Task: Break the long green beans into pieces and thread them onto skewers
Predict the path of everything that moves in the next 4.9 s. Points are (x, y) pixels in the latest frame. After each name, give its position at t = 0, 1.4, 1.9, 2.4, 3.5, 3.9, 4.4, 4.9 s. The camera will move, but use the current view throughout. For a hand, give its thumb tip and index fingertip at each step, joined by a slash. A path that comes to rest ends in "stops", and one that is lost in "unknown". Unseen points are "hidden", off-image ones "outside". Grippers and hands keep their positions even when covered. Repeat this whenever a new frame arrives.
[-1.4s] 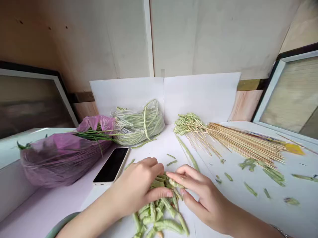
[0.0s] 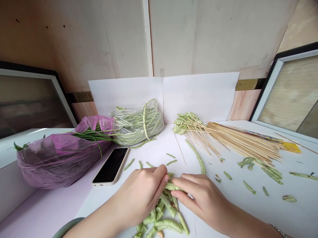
long green bean: (200, 161) (212, 159) (203, 172) hidden (189, 181) (191, 181) (207, 170) (212, 175)
left hand: (169, 176)/(161, 188) (191, 170)/(181, 178) (192, 229)/(170, 226) (186, 211)/(160, 212) (189, 189)/(178, 185) (180, 178)/(173, 186) unknown
right hand: (176, 188)/(180, 199) (180, 175)/(182, 184) (189, 217)/(200, 229) unknown

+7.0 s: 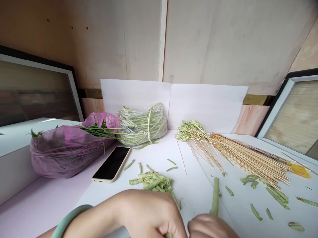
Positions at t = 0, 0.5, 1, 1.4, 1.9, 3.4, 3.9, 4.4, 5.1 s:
long green bean: hidden hidden (215, 191) (197, 188) (230, 199) hidden hidden hidden (179, 178)

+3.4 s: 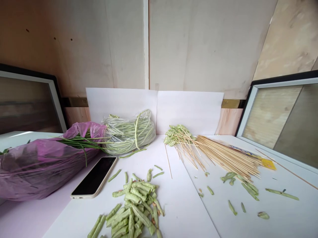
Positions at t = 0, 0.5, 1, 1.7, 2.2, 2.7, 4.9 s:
long green bean: hidden hidden hidden (161, 184) (159, 193) (156, 209) hidden

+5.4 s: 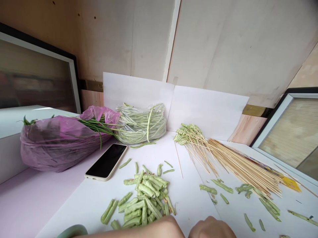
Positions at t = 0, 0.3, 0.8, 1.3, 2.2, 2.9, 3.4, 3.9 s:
long green bean: hidden (201, 227) (206, 187) (177, 175) hidden (170, 224) (198, 179) (190, 168)

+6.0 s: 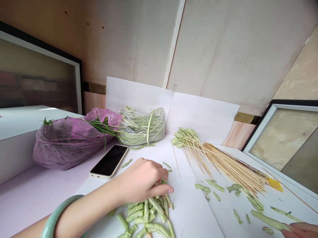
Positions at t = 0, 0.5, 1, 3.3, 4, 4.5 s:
long pale green bean: (149, 127) (149, 127) (149, 127) (149, 127) (151, 124) (183, 102)
short green bean piece: hidden (190, 231) outside hidden hidden hidden
left hand: (173, 191)/(165, 187) (194, 236)/(179, 233) outside/(181, 235) outside (181, 206)/(166, 208) (178, 198)/(167, 202)

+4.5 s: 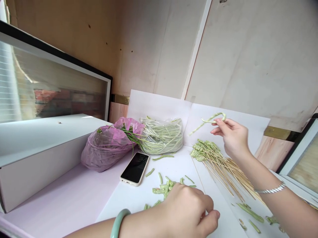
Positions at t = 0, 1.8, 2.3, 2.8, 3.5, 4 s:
long pale green bean: (214, 117) hidden hidden outside (237, 199) (239, 205)
left hand: (216, 218)/(203, 220) outside (243, 217)/(257, 206) (275, 232)/(261, 229) (218, 235)/outside (195, 203)/(190, 201)

